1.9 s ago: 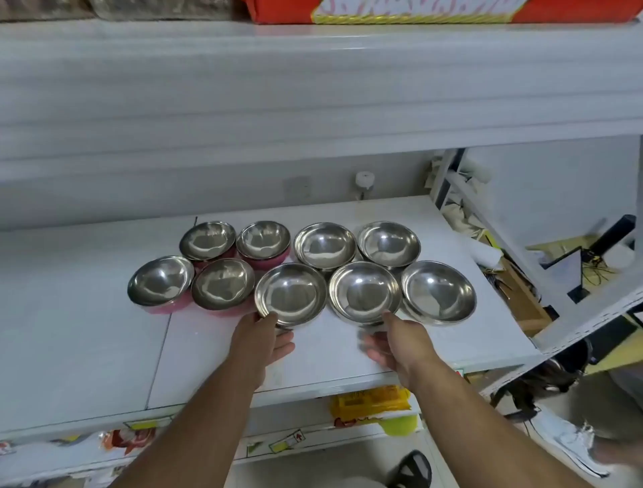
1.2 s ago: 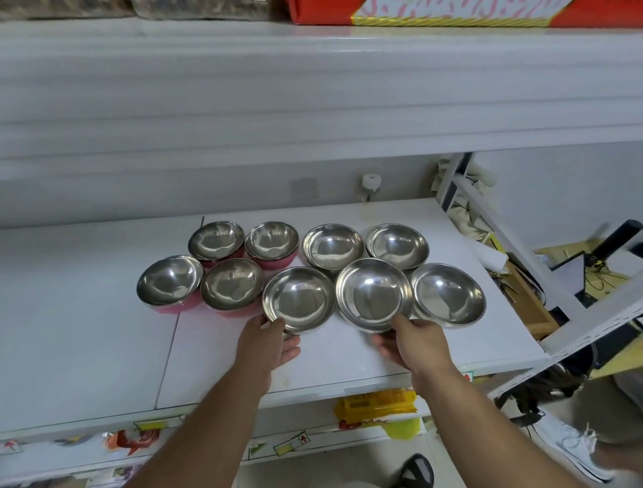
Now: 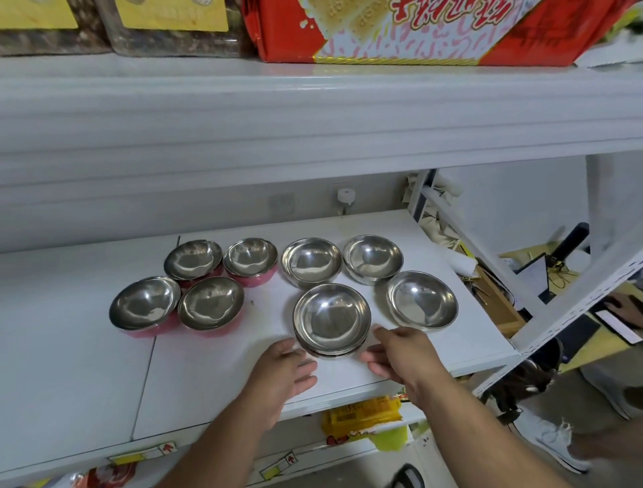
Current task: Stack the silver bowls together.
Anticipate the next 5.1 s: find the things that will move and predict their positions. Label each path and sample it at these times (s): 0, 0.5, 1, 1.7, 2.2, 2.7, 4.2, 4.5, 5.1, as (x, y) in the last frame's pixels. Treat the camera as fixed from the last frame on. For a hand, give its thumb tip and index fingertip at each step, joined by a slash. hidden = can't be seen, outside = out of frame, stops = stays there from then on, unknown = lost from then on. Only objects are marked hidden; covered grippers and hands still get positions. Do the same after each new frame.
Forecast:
silver steel bowl: (311, 262) (311, 262) (312, 260) (307, 251) (303, 255) (319, 294) (334, 319) stops
silver steel bowl: (422, 301) (422, 301) (422, 299) (430, 302) (426, 288) (428, 274) (335, 303) (333, 304) (332, 308)
left hand: (305, 356)/(305, 344) (288, 285)/(288, 291) (303, 280)/(305, 288) (296, 269)/(300, 272) (280, 272)/(285, 278) (294, 314)/(295, 314) (293, 323)/(306, 310) (289, 327)/(297, 310) (295, 255)/(297, 253)
right hand: (375, 326)/(373, 339) (421, 324)/(415, 335) (432, 324)/(421, 326) (441, 330)/(431, 330) (441, 316)/(428, 321) (450, 304)/(434, 308) (366, 320)/(363, 322) (366, 311)/(369, 321) (412, 285)/(410, 289)

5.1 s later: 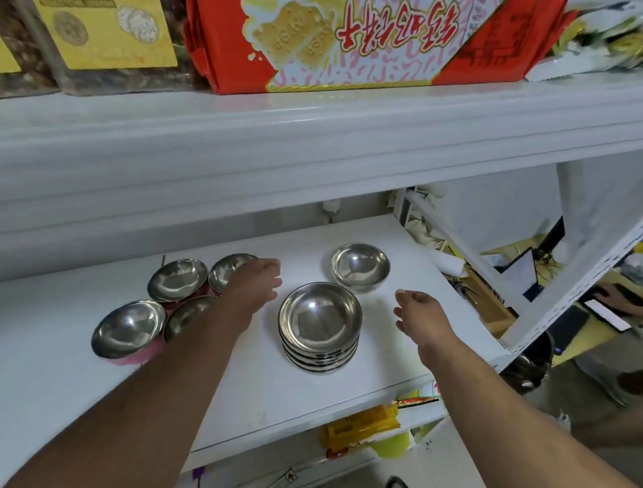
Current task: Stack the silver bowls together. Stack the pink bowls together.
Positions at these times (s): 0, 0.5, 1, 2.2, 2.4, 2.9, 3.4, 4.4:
silver steel bowl: (320, 352) (320, 352) (320, 352) (320, 352) (320, 352) (322, 356) (343, 334) (354, 324)
silver steel bowl: (320, 342) (320, 342) (320, 342) (320, 342) (320, 342) (322, 347) (343, 325) (354, 315)
silver steel bowl: (320, 332) (320, 332) (320, 332) (320, 332) (320, 332) (321, 337) (342, 315) (354, 306)
silver steel bowl: (320, 318) (320, 318) (320, 318) (320, 318) (320, 318) (321, 325) (342, 305) (354, 297)
silver steel bowl: (360, 267) (360, 267) (368, 256) (321, 312) (319, 313) (320, 310) (342, 291) (353, 285)
left hand: (279, 271)/(280, 269) (325, 246)/(324, 258) (337, 246)/(340, 254) (273, 305)/(291, 305) (271, 314)/(287, 310) (282, 333)/(293, 331) (313, 316)/(329, 311) (209, 376)/(217, 367)
right hand: (398, 293)/(397, 297) (397, 273)/(394, 275) (399, 270)/(387, 273) (369, 301)/(354, 307) (368, 307)/(352, 315) (370, 302)/(352, 317) (386, 284)/(361, 295) (273, 346)/(274, 340)

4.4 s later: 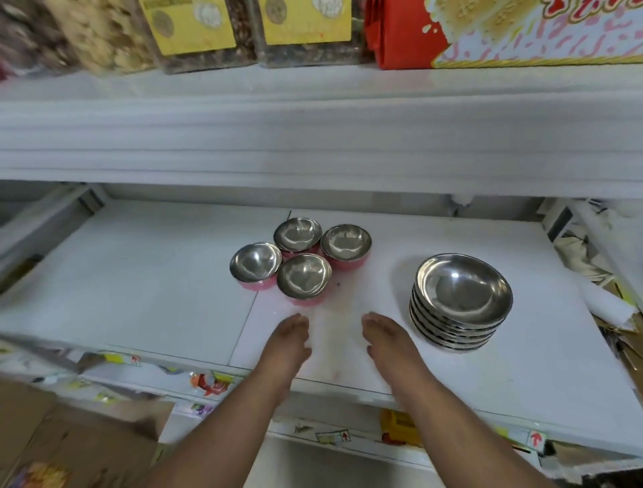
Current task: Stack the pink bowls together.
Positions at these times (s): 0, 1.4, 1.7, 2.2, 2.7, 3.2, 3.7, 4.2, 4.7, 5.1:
pink bowl with steel lining: (256, 265) (256, 265) (255, 273) (292, 295) (303, 304) stops
pink bowl with steel lining: (304, 279) (305, 279) (312, 283) (320, 273) (302, 283) (306, 291) stops
pink bowl with steel lining: (297, 236) (297, 236) (297, 236) (297, 236) (297, 236) (297, 236) (296, 236) (271, 228) (277, 252) (293, 271)
pink bowl with steel lining: (346, 246) (346, 246) (346, 246) (346, 246) (346, 246) (346, 246) (343, 244) (345, 245) (361, 235) (326, 236)
left hand: (303, 323)/(310, 318) (238, 275)/(243, 275) (233, 282)/(240, 281) (266, 295)/(272, 295) (269, 301)/(278, 295) (258, 262)/(251, 259) (279, 241)/(283, 247) (249, 237)/(256, 239) (246, 254)/(252, 259) (263, 266)/(266, 274)
right hand: (362, 320)/(364, 315) (309, 291)/(303, 299) (314, 303)/(306, 309) (320, 290)/(317, 299) (306, 289)/(301, 303) (345, 272)/(343, 282) (343, 260)/(338, 265) (341, 264)/(335, 265) (360, 253)/(351, 258) (331, 252)/(324, 262)

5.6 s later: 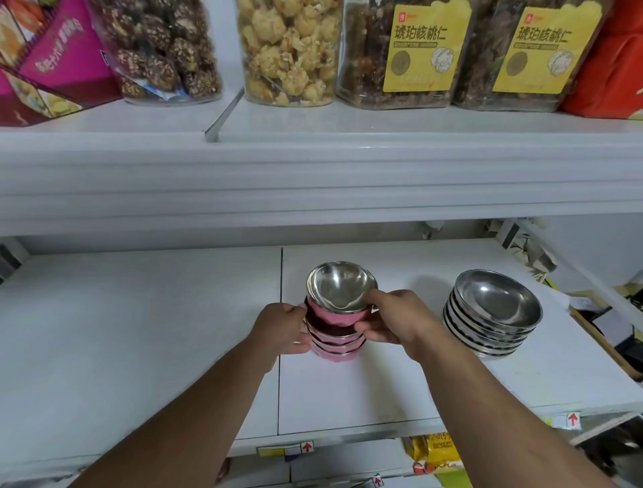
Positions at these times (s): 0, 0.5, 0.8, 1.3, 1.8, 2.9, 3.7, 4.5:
pink bowl with steel lining: (338, 346) (338, 346) (338, 346) (329, 346) (274, 352) (242, 344) (242, 307) (244, 297)
pink bowl with steel lining: (337, 334) (337, 334) (337, 334) (328, 333) (272, 339) (239, 332) (240, 296) (240, 286)
pink bowl with steel lining: (337, 321) (338, 319) (338, 319) (326, 319) (269, 324) (232, 317) (235, 283) (236, 273)
pink bowl with steel lining: (342, 291) (337, 300) (337, 300) (325, 298) (266, 302) (228, 296) (231, 263) (232, 257)
left hand: (305, 303)/(307, 321) (293, 318)/(300, 319) (300, 323)/(299, 316) (302, 325)/(312, 317) (241, 335)/(259, 329) (207, 351)/(216, 339) (218, 311)/(224, 304) (251, 344)/(245, 318)
right hand: (369, 301)/(364, 313) (383, 295)/(383, 318) (380, 322)/(373, 324) (358, 319)/(338, 323) (302, 320)/(282, 330) (259, 341)/(241, 344) (255, 302)/(249, 317) (284, 337)/(294, 310)

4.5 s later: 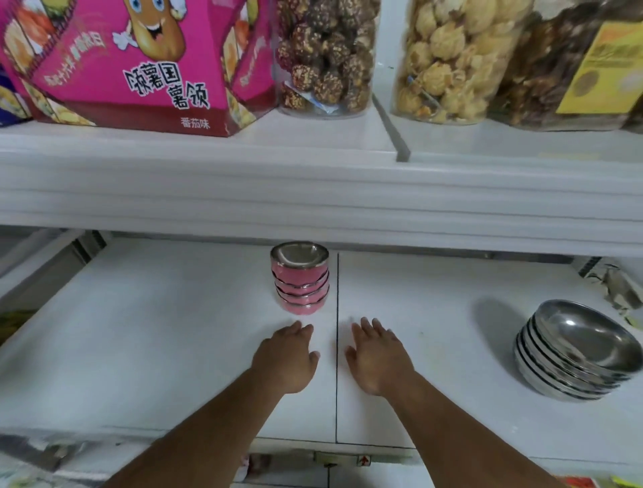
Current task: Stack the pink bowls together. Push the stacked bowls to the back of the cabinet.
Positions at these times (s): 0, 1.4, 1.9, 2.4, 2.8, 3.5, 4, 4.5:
silver steel bowl: (561, 376) (561, 376) (561, 376) (553, 380) (499, 404) (416, 392) (380, 371) (372, 361)
silver steel bowl: (567, 367) (567, 367) (567, 367) (557, 370) (502, 394) (418, 382) (382, 362) (373, 352)
silver steel bowl: (574, 358) (574, 358) (574, 358) (563, 361) (510, 385) (422, 373) (383, 353) (375, 343)
silver steel bowl: (581, 348) (581, 348) (581, 348) (568, 351) (514, 372) (424, 360) (385, 341) (376, 331)
silver steel bowl: (589, 336) (589, 336) (589, 336) (570, 336) (517, 355) (426, 343) (386, 325) (378, 315)
left hand: (317, 348)/(309, 321) (552, 406)/(518, 378) (548, 351)/(551, 351) (540, 352)/(547, 348) (479, 372)/(496, 367) (392, 364)/(405, 354) (349, 342)/(368, 339) (343, 331)/(360, 329)
right hand: (349, 345)/(357, 319) (638, 439)/(624, 417) outside/(616, 363) (622, 350)/(581, 351) (568, 367)/(526, 369) (470, 350)/(438, 357) (429, 336)/(403, 340) (418, 326)/(394, 330)

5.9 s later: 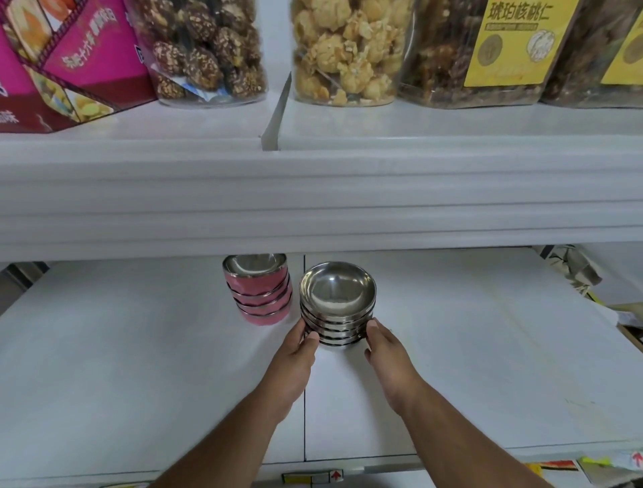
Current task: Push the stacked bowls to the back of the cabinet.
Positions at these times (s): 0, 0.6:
silver steel bowl: (337, 334) (336, 317)
silver steel bowl: (337, 325) (336, 310)
silver steel bowl: (337, 316) (336, 302)
left hand: (316, 334)/(313, 310) (318, 311)/(325, 299)
right hand: (369, 324)/(355, 317) (365, 299)/(354, 293)

